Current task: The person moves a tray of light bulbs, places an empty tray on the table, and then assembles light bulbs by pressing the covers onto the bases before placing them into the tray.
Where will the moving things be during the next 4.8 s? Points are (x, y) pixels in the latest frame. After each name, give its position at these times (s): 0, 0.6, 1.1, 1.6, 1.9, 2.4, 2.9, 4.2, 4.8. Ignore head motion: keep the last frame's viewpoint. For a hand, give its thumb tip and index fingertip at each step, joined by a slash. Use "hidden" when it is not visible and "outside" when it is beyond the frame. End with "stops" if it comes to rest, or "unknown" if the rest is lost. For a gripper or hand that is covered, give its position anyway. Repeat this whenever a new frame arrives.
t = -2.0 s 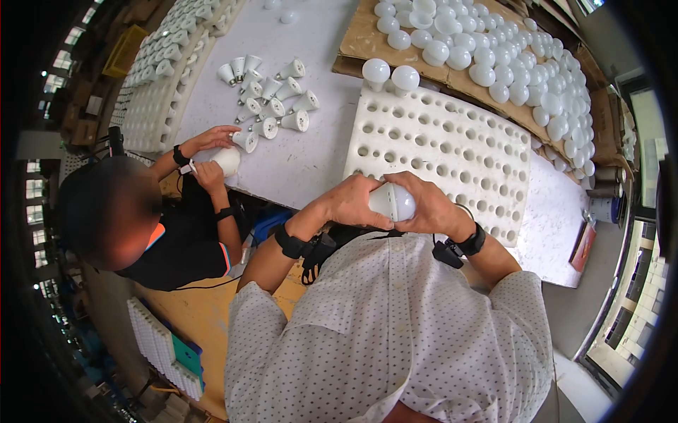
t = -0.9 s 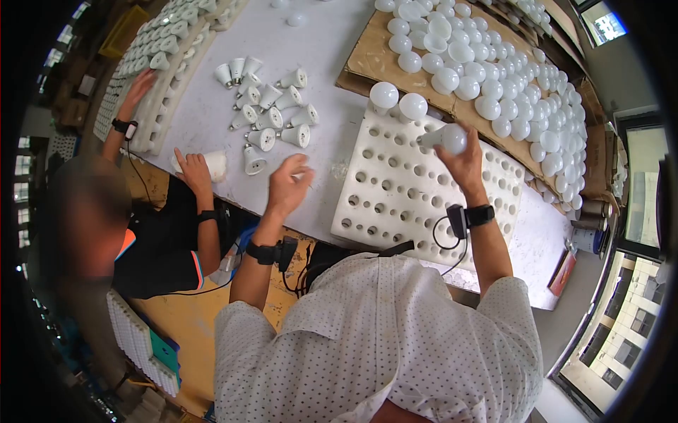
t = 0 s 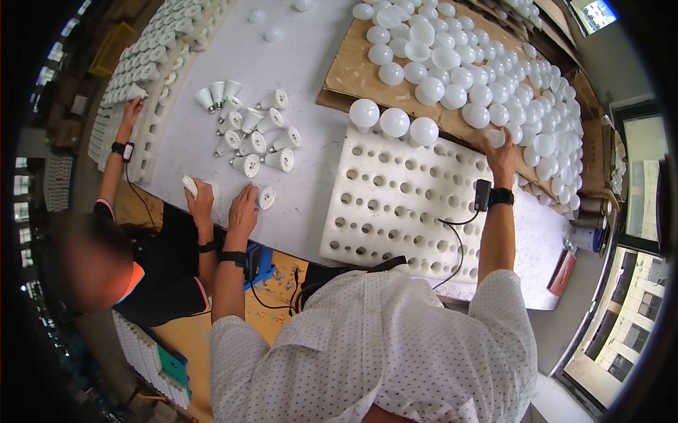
frosted dome bulb cover: (494, 137) (425, 206) (397, 223) (386, 236) (380, 244) (387, 252) (396, 236) (446, 139) (446, 139)
white conical bulb base: (263, 198) (305, 226) (358, 236) (357, 240) (358, 245) (366, 247) (376, 228) (438, 149) (438, 149)
frosted dome bulb cover: hidden hidden hidden hidden hidden hidden hidden (483, 119) (463, 186)
white conical bulb base: (248, 165) (248, 165) (248, 165) (248, 165) (248, 165) (248, 165) (248, 165) (263, 157) (268, 179)
left hand: (255, 209)/(253, 190) (307, 221)/(316, 194) (367, 248)/(372, 233) (367, 253)/(366, 235) (367, 259)/(361, 244) (375, 262)/(370, 248) (386, 245)/(378, 237) (258, 178)/(256, 152) (270, 188)/(260, 175)
right hand: (484, 142)/(506, 132) (424, 221)/(427, 175) (393, 242)/(394, 191) (381, 254)/(380, 205) (373, 259)/(369, 217) (372, 259)/(373, 227) (381, 243)/(389, 214) (480, 125)/(497, 110) (460, 205)/(464, 161)

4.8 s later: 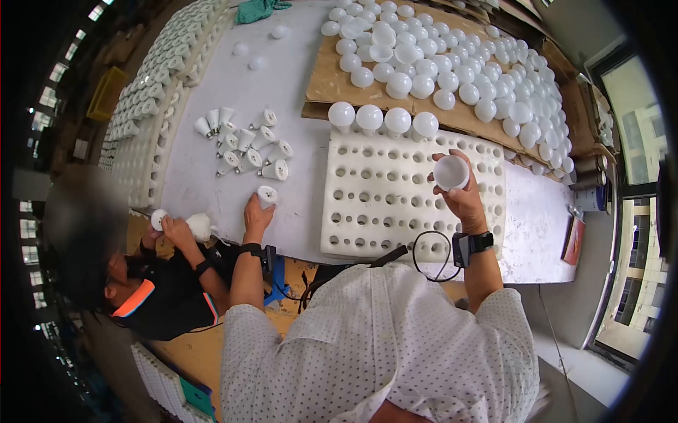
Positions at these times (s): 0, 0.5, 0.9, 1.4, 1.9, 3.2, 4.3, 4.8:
frosted dome bulb cover: (451, 172) (409, 211) (404, 210) (397, 220) (383, 238) (452, 161) (445, 127) (445, 127)
white conical bulb base: (266, 197) (354, 233) (364, 231) (359, 235) (360, 243) (433, 162) hidden hidden
left hand: (272, 206)/(261, 195) (365, 243)/(373, 223) (375, 243)/(382, 223) (371, 248)/(375, 231) (371, 262)/(367, 245) (339, 210)/(328, 196) (306, 221)/(304, 204) (301, 232)/(295, 219)
right hand: (451, 192)/(450, 149) (411, 231)/(402, 184) (406, 229)/(394, 188) (391, 245)/(387, 196) (378, 259)/(371, 217) (440, 173)/(453, 147) (504, 180)/(517, 174) (520, 117)/(528, 98)

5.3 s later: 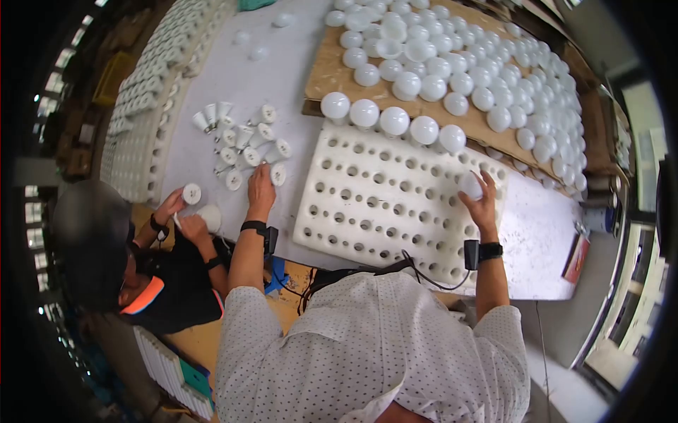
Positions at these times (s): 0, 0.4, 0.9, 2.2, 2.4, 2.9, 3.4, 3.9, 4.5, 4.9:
frosted dome bulb cover: (469, 187) (439, 229) (440, 224) (397, 257) (395, 260) (391, 266) (399, 265) (407, 226) (465, 152) (465, 152)
white conical bulb base: (275, 173) (266, 182) (307, 210) (379, 248) (377, 250) (378, 248) (386, 248) (384, 233) (454, 153) (454, 153)
frosted dome bulb cover: (472, 179) (462, 190) (462, 190) (462, 190) (462, 190) (462, 190) (462, 190) (462, 190) (462, 190) (468, 215)
left hand: (267, 180)/(267, 166) (270, 191)/(258, 180) (315, 218)/(320, 201) (381, 269)/(380, 252) (382, 270)/(377, 254) (388, 263)/(382, 244) (395, 258)/(381, 247) (392, 200)/(411, 234) (291, 211)/(292, 204) (237, 221)/(234, 208)
right hand: (463, 193)/(474, 172) (432, 236)/(439, 216) (433, 232)/(451, 208) (390, 271)/(389, 228) (389, 271)/(388, 232) (383, 266)/(381, 239) (388, 259)/(389, 244) (397, 247)/(411, 199) (461, 159)/(480, 138) (463, 211)/(481, 187)

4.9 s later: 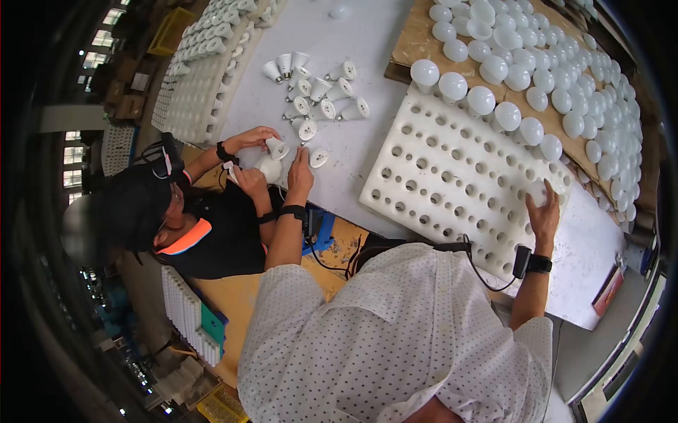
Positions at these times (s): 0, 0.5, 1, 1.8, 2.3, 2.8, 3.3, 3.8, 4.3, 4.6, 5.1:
frosted dome bulb cover: (540, 192) (535, 187) (526, 187) (501, 199) (483, 207) (483, 211) (488, 204) (554, 146) stops
white conical bulb base: (317, 158) (364, 152) (483, 172) (476, 192) (466, 198) (467, 200) (469, 196) (545, 148) hidden hidden hidden
frosted dome bulb cover: hidden hidden hidden hidden hidden hidden hidden hidden (590, 149) (571, 139) (584, 158)
left hand: (304, 164)/(305, 151) (348, 163)/(346, 144) (465, 197)/(471, 185) (463, 218)/(461, 204) (463, 221)/(454, 200) (464, 219)/(457, 202) (472, 216)/(463, 202) (448, 173)/(444, 169) (387, 173)/(384, 170) (378, 183)/(373, 181) (317, 158)/(318, 138)
right hand: (527, 197)/(545, 180) (511, 199)/(530, 175) (532, 199)/(507, 170) (475, 229)/(482, 179) (460, 228)/(465, 190) (463, 220)/(467, 193) (465, 215)/(476, 190) (542, 151)/(559, 137) (584, 144)/(599, 147) (567, 133)/(582, 136) (594, 150)/(605, 156)

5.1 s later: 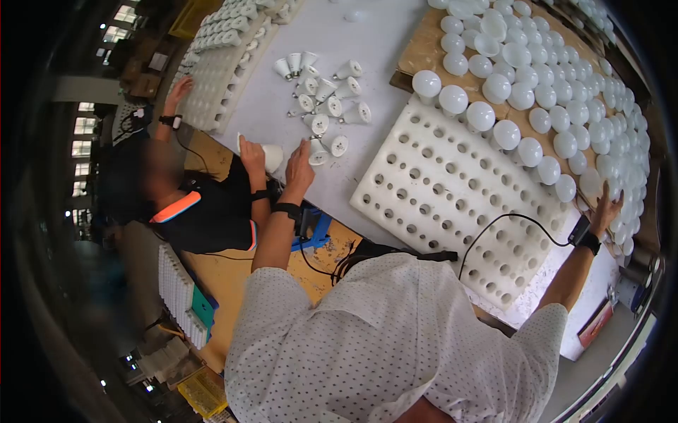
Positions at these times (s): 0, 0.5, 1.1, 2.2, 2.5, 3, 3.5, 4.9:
frosted dome bulb cover: (594, 187) (543, 228) (456, 236) (406, 258) (403, 271) (441, 225) (570, 199) (563, 202)
white conical bulb base: (317, 154) (317, 177) (402, 223) (394, 244) (392, 254) (416, 226) (558, 198) (555, 198)
left hand: (305, 160)/(307, 142) (308, 176)/(316, 157) (409, 239)/(426, 220) (400, 262)/(401, 238) (406, 273)/(406, 250) (436, 194)/(445, 227) (408, 192)/(410, 195) (301, 150)/(304, 134)
right hand: (606, 181)/(619, 190) (542, 239)/(556, 212) (460, 253)/(471, 200) (402, 270)/(413, 225) (398, 264)/(403, 237) (423, 236)/(453, 196) (561, 196)/(587, 196) (484, 230)/(501, 206)

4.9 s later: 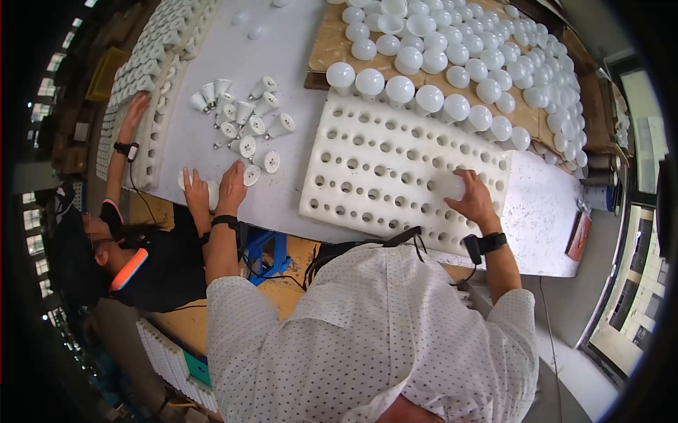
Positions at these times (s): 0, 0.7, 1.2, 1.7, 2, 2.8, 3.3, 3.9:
frosted dome bulb cover: (453, 187) (422, 212) (407, 217) (391, 242) (384, 244) (360, 136) (327, 109) (327, 109)
white conical bulb base: (249, 174) (325, 199) (373, 215) (373, 230) (369, 231) (351, 146) (342, 133) (331, 118)
frosted dome bulb cover: hidden hidden (438, 204) (438, 204) (438, 204) hidden hidden (461, 185)
left hand: (242, 180)/(242, 162) (333, 218)/(346, 196) (375, 239)/(387, 220) (380, 251)/(374, 236) (378, 251)/(371, 235) (323, 194)/(321, 189) (272, 177)/(272, 158) (279, 168)/(264, 156)
right hand: (449, 200)/(457, 172) (432, 225)/(428, 173) (428, 220)/(405, 180) (386, 262)/(379, 209) (378, 255)/(368, 214) (363, 146)/(362, 114) (407, 159)/(411, 129) (453, 196)/(463, 170)

